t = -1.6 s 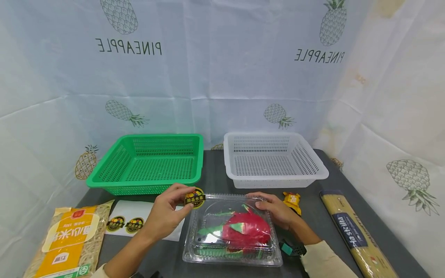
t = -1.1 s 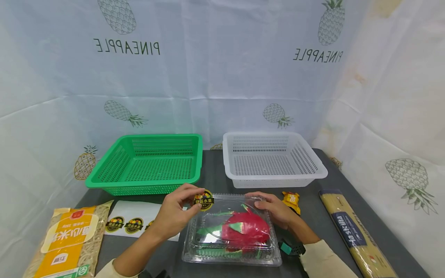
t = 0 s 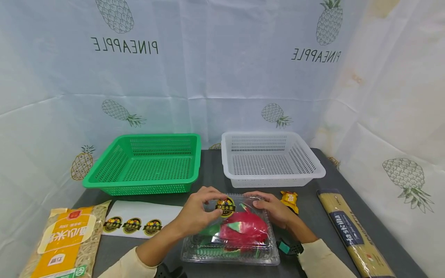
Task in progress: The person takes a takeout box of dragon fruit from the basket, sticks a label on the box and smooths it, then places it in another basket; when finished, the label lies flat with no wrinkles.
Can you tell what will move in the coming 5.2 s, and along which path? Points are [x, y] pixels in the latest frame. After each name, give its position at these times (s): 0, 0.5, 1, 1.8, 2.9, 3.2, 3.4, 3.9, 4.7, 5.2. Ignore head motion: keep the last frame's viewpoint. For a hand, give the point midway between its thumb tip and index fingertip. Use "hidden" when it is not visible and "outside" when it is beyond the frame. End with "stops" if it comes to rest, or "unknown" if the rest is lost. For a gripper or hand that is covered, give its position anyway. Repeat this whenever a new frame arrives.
round black and gold label sticker: [225, 206] [231, 211] [231, 212] [230, 212] [229, 213] stops
left hand: [225, 206] [231, 210] [231, 212] [230, 213] [231, 205] [233, 203] [232, 202] [229, 198] [225, 198] [224, 202]

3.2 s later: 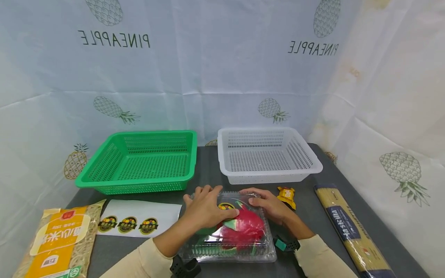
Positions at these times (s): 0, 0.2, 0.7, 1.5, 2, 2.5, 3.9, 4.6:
left hand: [230, 201] [229, 200] [226, 196] [222, 196] [221, 200] [221, 204] [228, 197] [221, 196]

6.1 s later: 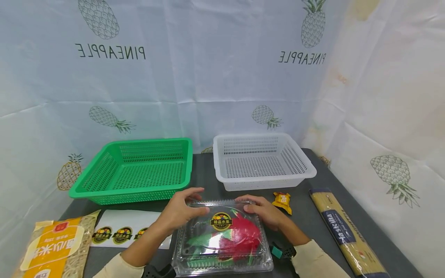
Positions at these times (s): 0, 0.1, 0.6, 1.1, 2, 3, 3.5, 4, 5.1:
left hand: [206, 202] [205, 201] [201, 197] [191, 191] [167, 179] [134, 171] [121, 168] [107, 165] [82, 168]

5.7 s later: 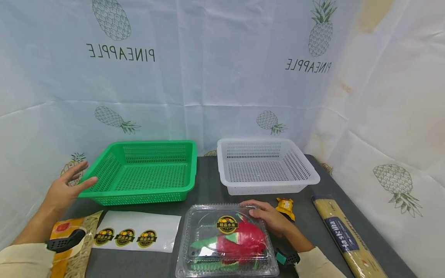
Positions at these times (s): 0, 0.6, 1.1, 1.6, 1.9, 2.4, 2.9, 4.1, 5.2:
round black and gold label sticker: [227, 225] [227, 225] [227, 225] [229, 225] [231, 226] [232, 212] [228, 199] [203, 157] [172, 146]
clear takeout box of dragon fruit: [227, 240] [227, 240] [227, 241] [229, 241] [232, 243] [232, 230] [228, 216] [201, 171] [172, 159]
left hand: [85, 171] [85, 174] [90, 178] stops
right hand: [246, 211] [246, 210] [246, 210] [247, 211] [250, 210] [253, 198] [250, 183] [226, 145] [194, 134]

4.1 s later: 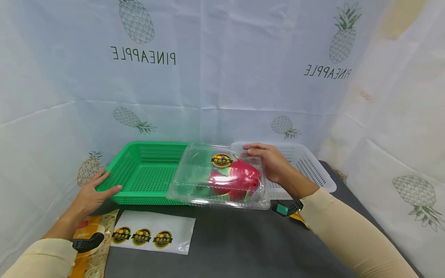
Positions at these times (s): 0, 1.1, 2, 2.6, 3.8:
round black and gold label sticker: [222, 161] [190, 148] [173, 154] [167, 164] [154, 166]
clear takeout box of dragon fruit: [220, 175] [189, 161] [174, 164] [169, 172] [154, 174]
right hand: [245, 149] [211, 137] [194, 141] [186, 150] [173, 157]

